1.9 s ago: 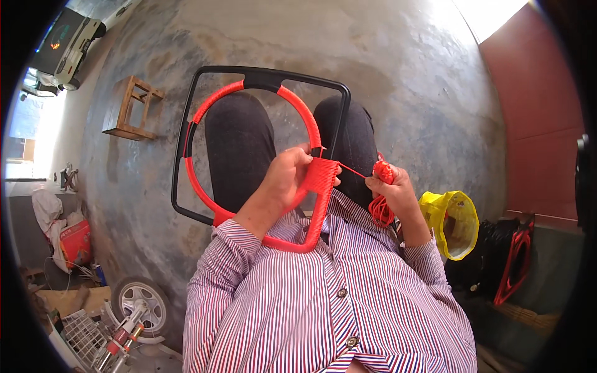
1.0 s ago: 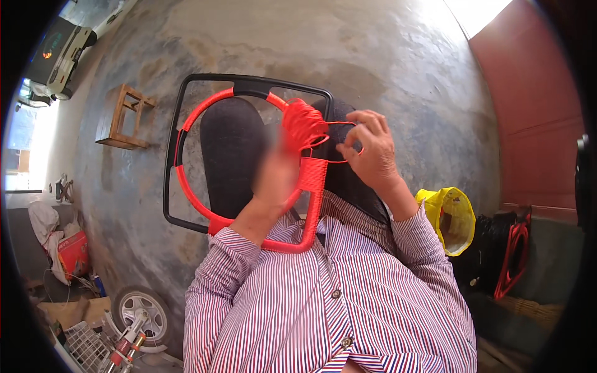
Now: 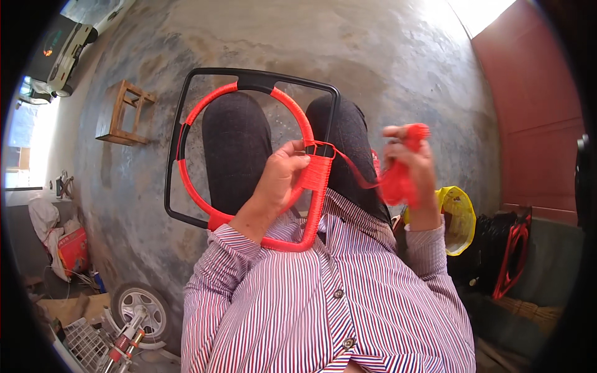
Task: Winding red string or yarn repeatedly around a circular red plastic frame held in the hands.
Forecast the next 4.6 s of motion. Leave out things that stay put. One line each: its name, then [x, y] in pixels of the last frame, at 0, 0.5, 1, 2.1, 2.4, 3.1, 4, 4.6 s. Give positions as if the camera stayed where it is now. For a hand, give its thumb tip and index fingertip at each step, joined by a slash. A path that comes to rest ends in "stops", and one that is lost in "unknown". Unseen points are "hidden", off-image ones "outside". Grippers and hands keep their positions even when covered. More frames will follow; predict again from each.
bundle of red string: [402, 169] [355, 175] [368, 172] [353, 199] [344, 180] [376, 159] [378, 165] [377, 183]
left hand: [308, 156]/[314, 143] [314, 161]/[311, 141] [311, 160]/[310, 152] [289, 138]/[326, 145] [296, 148]/[309, 144] [290, 153]/[287, 135] [298, 157]/[317, 149] [304, 159]/[316, 149]
right hand: [397, 148]/[399, 133] [333, 162]/[340, 155] [356, 157]/[361, 151] [344, 204]/[333, 179] [345, 163]/[344, 138] [388, 147]/[387, 142] [363, 153]/[367, 156] [363, 173]/[369, 171]

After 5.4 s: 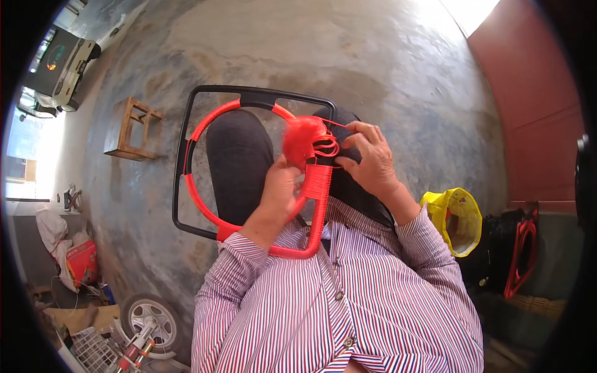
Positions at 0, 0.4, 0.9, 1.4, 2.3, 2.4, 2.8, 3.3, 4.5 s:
bundle of red string: [304, 142] [301, 149] [452, 174] [376, 169] [410, 178] [366, 202] [351, 191] [318, 163] [457, 177]
left hand: [303, 166]/[304, 151] [309, 169]/[318, 156] [308, 163]/[314, 151] [311, 166]/[316, 160] [295, 151]/[319, 152] [295, 153]/[320, 153] [298, 158]/[312, 157] [306, 175]/[302, 154] [291, 146]/[319, 148]
right hand: [342, 162]/[346, 145] [340, 171]/[340, 154] [461, 148]/[453, 143] [360, 159]/[364, 151] [424, 185]/[420, 164] [375, 211]/[359, 189] [346, 170]/[343, 145] [321, 159]/[314, 146] [478, 157]/[473, 153]

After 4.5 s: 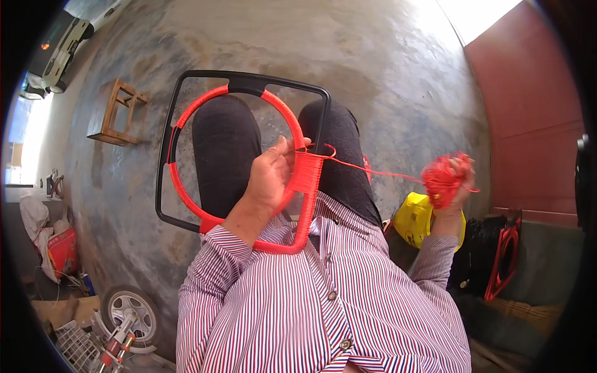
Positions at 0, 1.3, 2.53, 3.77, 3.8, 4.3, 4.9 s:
bundle of red string: [445, 179] [385, 172] [329, 148] [399, 171] [400, 172] [330, 233] [338, 178]
left hand: [278, 137]/[307, 141] [294, 153]/[307, 147] [296, 160]/[303, 150] [300, 158]/[303, 152] [300, 158]/[303, 153] [319, 164]/[289, 137] [287, 146]/[308, 148]
right hand: [467, 161]/[463, 156] [374, 156]/[378, 146] [356, 159]/[357, 151] [407, 151]/[408, 137] [407, 153]/[409, 138] [353, 240]/[320, 204] [328, 168]/[316, 143]

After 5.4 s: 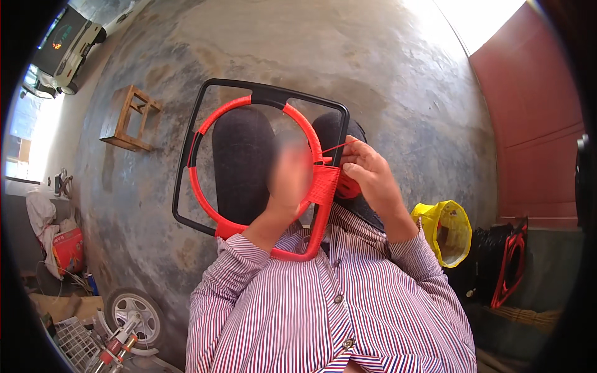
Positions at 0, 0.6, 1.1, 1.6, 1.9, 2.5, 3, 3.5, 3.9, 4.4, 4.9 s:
bundle of red string: [343, 182] [329, 160] [397, 166] [373, 178] [374, 185] [417, 185] [421, 184] [316, 158] [296, 143] [353, 153] [407, 178]
left hand: [304, 158]/[309, 152] [300, 167]/[307, 158] [304, 159]/[317, 150] [306, 169]/[324, 159] [309, 167]/[322, 159] [306, 163]/[317, 155] [313, 168]/[321, 162] [291, 154]/[299, 143] [308, 172]/[313, 154] [311, 173]/[318, 158] [317, 170]/[322, 157]
right hand: [347, 168]/[344, 139] [334, 166]/[329, 150] [399, 149]/[390, 143] [365, 164]/[366, 168] [366, 172]/[368, 176] [423, 171]/[416, 169] [434, 178]/[429, 174] [333, 159]/[324, 141] [340, 174]/[343, 156] [387, 160]/[384, 147] [414, 152]/[407, 140]

